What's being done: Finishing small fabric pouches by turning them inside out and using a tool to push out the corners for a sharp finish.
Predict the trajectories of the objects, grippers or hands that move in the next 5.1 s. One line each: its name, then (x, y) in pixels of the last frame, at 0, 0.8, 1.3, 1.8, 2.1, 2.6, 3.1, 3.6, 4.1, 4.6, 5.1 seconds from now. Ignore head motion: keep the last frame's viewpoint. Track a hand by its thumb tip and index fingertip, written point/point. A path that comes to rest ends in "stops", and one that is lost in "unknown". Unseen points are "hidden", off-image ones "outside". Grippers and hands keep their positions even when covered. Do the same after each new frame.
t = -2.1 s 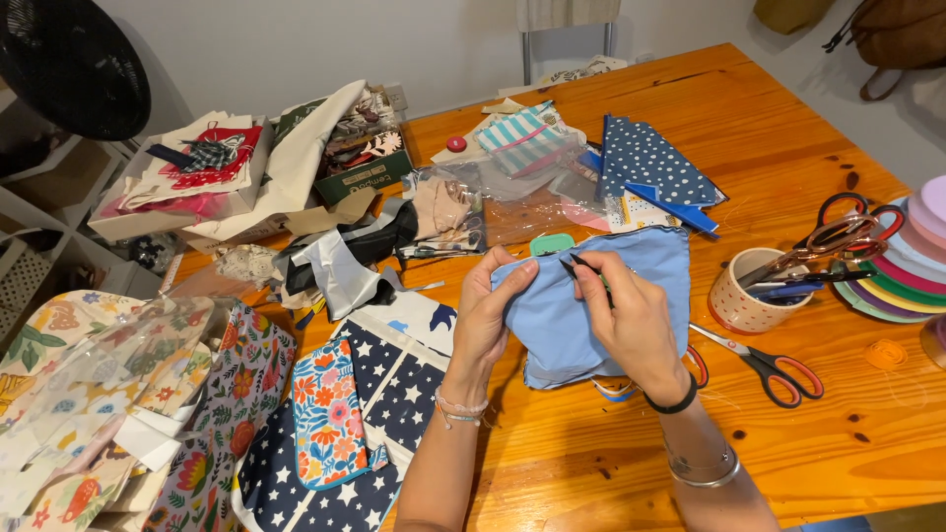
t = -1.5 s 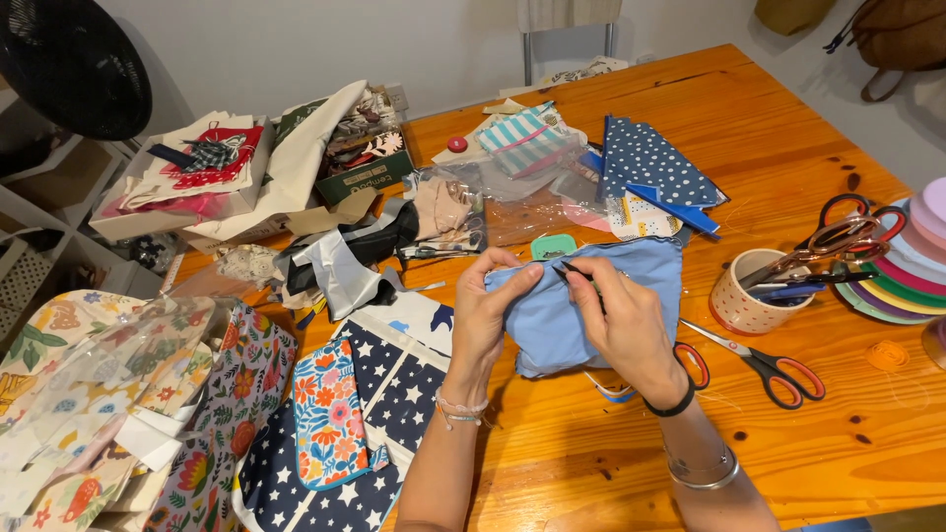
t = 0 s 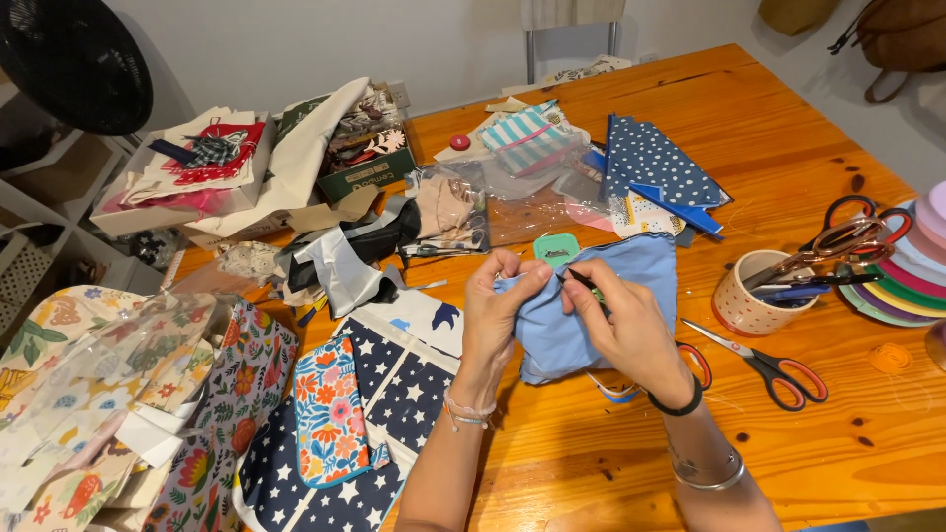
small black and green thread snips: (588, 287) (602, 291) (605, 291) (602, 289) (597, 287) (589, 287) (586, 289) (599, 285) (620, 281) (620, 276) (620, 287)
left hand: (550, 270)/(518, 275) (559, 270)/(523, 280) (560, 271)/(522, 280) (559, 269)/(521, 278) (552, 270)/(517, 280) (555, 267)/(519, 279) (551, 266)/(516, 280) (554, 266)/(517, 278) (566, 282)/(535, 257) (557, 274)/(532, 257) (547, 270)/(525, 255)
right hand: (568, 286)/(561, 288) (577, 289)/(566, 290) (579, 289)/(566, 289) (578, 286)/(564, 288) (573, 284)/(561, 286) (572, 285)/(563, 286) (569, 282)/(565, 284) (581, 279)/(572, 278) (584, 286)/(585, 271) (596, 273)/(587, 266) (581, 270)/(575, 272)

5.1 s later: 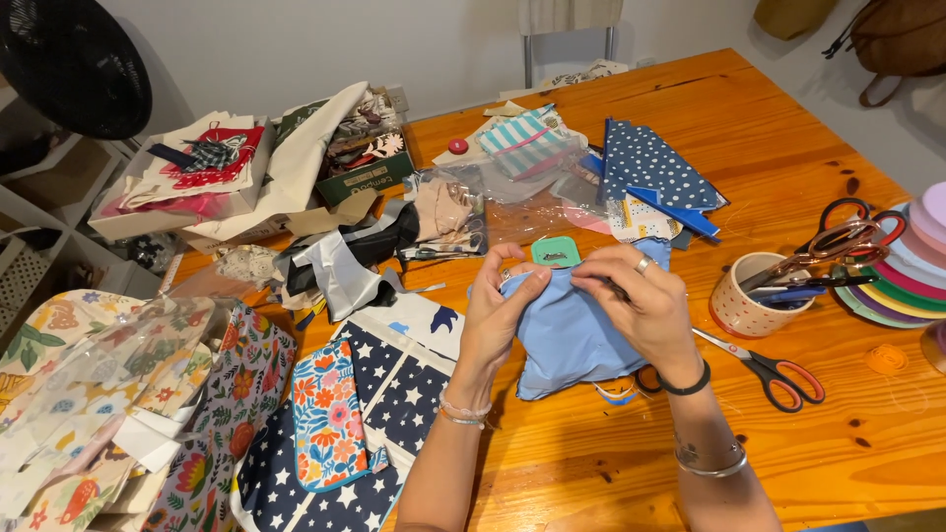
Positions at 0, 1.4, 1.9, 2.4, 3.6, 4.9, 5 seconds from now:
right hand: (579, 273)/(573, 275) (587, 269)/(575, 281) (583, 268)/(575, 279) (583, 282)/(586, 296) (585, 280)/(578, 286) stops

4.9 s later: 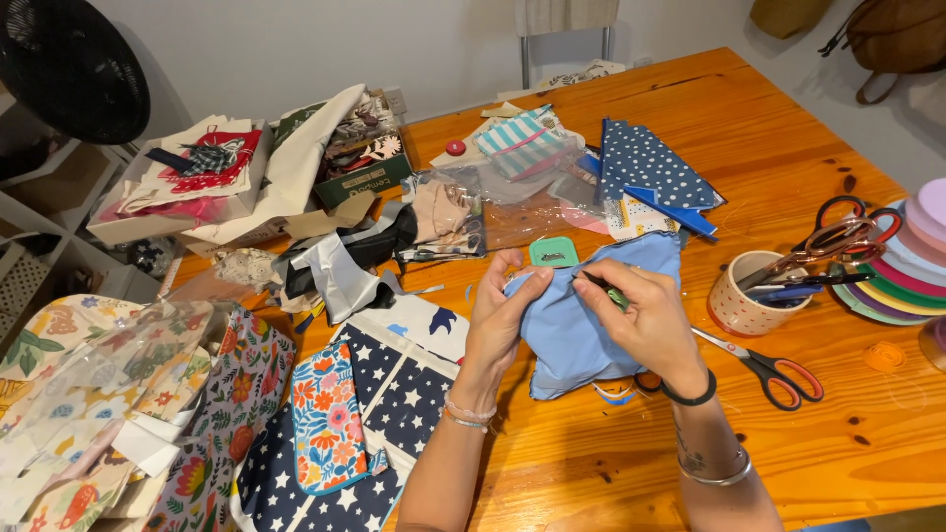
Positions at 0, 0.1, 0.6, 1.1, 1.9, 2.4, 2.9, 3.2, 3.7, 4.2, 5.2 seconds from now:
light blue fabric pouch: (594, 316) (594, 315) (595, 313) (594, 317) (587, 325) (646, 248) (581, 266) (572, 261) (582, 263) stops
small black and green thread snips: (609, 290) (609, 290) (608, 289) (611, 292) (611, 285) (599, 280) (616, 315) (615, 305) (620, 303) (621, 305) (616, 298)
left hand: (547, 272)/(522, 264) (548, 272)/(522, 265) (545, 272)/(521, 266) (549, 274)/(523, 266) (566, 284)/(548, 265) (542, 262)/(539, 256) (555, 279)/(555, 276) (554, 283)/(558, 279) (566, 288)/(567, 282) stops
right hand: (580, 281)/(574, 285) (582, 281)/(574, 286) (580, 279)/(573, 287) (583, 281)/(577, 285) (582, 286)/(579, 274) (586, 275)/(587, 270) (574, 292)/(570, 292) (580, 287)/(576, 290) stops

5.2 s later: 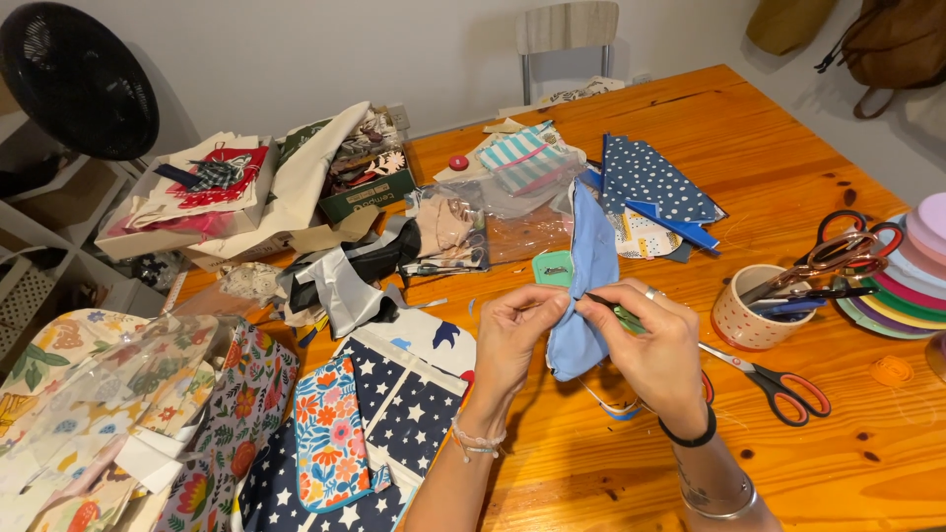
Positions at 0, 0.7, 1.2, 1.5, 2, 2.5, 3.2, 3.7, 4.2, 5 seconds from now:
light blue fabric pouch: (588, 278) (588, 280) (589, 277) (587, 272) (593, 271) (588, 287) (579, 313) (570, 314) (572, 330) (567, 351)
small black and green thread snips: (619, 312) (619, 314) (617, 312) (615, 309) (617, 311) (609, 302) (612, 300) (600, 304) (608, 304) (607, 307)
left hand: (566, 299)/(569, 293) (569, 301)/(571, 291) (564, 298)/(566, 290) (562, 297)/(563, 290) (561, 298)/(565, 292) (559, 296)/(561, 289) (562, 295)/(565, 286) (564, 302)/(565, 294) (560, 303)/(567, 300) (570, 320)/(566, 304)

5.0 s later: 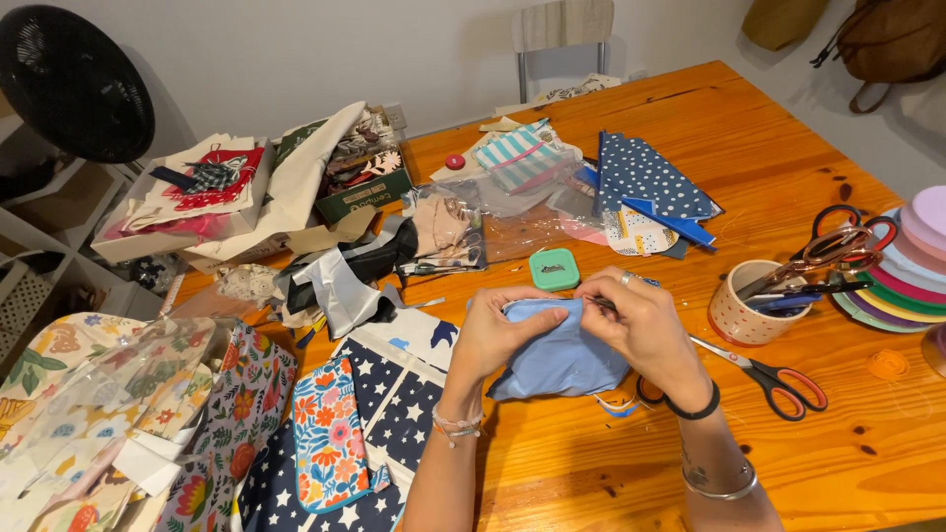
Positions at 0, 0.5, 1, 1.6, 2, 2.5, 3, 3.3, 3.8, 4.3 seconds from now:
left hand: (568, 317)/(563, 302) (562, 323)/(559, 304) (569, 316)/(566, 298) (570, 324)/(569, 306) (561, 314)/(564, 301) (555, 310)/(558, 296) (566, 309)/(561, 295) (565, 311)/(557, 298) (554, 314)/(559, 307) (529, 302)/(531, 297)

